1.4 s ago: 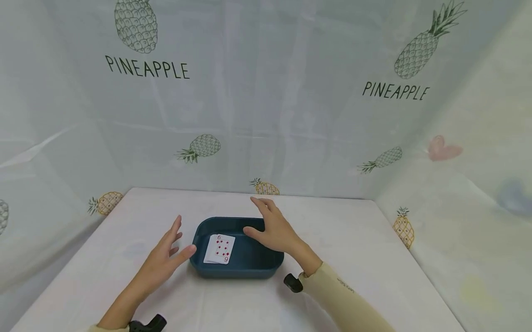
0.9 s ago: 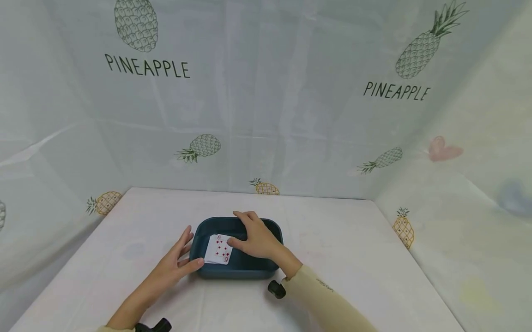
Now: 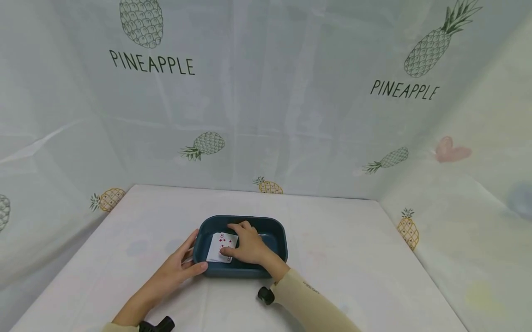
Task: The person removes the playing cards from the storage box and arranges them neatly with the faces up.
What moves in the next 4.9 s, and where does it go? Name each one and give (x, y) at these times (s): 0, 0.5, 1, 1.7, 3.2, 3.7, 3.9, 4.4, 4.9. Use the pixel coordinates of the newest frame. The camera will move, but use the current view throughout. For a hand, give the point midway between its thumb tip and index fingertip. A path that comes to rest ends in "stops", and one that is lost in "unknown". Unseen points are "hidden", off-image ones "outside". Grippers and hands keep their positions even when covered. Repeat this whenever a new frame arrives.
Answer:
red diamonds number card: (224, 247) (225, 246) (226, 247) (230, 246) (306, 235) stops
right hand: (223, 240) (223, 247) (226, 250) (229, 251) (310, 239) stops

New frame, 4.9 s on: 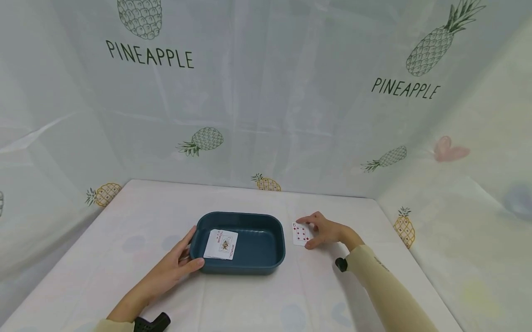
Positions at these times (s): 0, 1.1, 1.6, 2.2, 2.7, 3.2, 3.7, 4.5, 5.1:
right hand: (304, 238) (303, 236) (279, 218) (235, 230) (225, 239) (225, 245) (225, 247) (225, 247) (229, 243)

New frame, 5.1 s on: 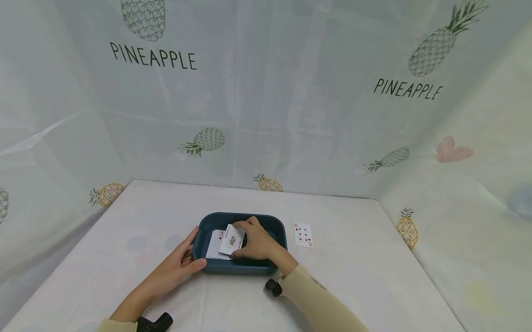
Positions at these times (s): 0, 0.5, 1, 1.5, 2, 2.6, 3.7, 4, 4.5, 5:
white card with emblem and text: (232, 241) (247, 234) (278, 221) (310, 233) (320, 235) stops
right hand: (231, 243) (247, 237) (279, 225) (313, 236) (323, 239) stops

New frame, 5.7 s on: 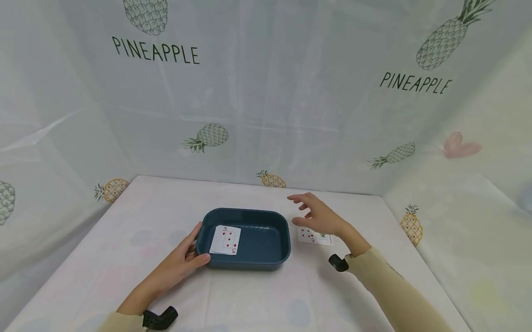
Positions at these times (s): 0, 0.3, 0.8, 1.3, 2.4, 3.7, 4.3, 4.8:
five of diamonds card: (228, 241) (228, 241) (228, 241) (228, 241) (233, 241) (238, 235) (274, 221) (313, 222)
right hand: (292, 212) (266, 212) (236, 224) (229, 237) (230, 244) (236, 239) (273, 224) (314, 224)

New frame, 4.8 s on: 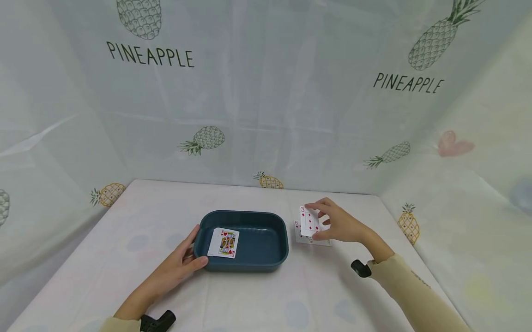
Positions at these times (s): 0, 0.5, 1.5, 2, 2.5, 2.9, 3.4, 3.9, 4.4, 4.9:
five of diamonds card: (309, 222) (335, 229) (337, 235) stops
right hand: (311, 225) (337, 232) (340, 241) (340, 241) (340, 240) (340, 240) (323, 221) (275, 212) (237, 225) (229, 241)

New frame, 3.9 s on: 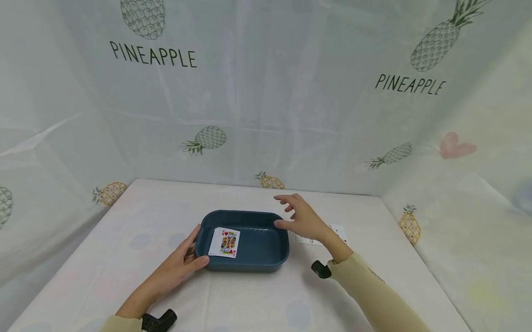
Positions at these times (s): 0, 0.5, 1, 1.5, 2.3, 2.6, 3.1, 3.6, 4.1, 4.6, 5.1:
hearts face card: (228, 243) (228, 243) (228, 242) (234, 242) (238, 238) (243, 235) (261, 229) (302, 228) (340, 232) (358, 237) (357, 238)
right hand: (276, 212) (238, 225) (230, 241) (232, 245) (238, 242) (243, 239) (263, 232) (304, 231) (345, 235) (362, 241) (362, 244)

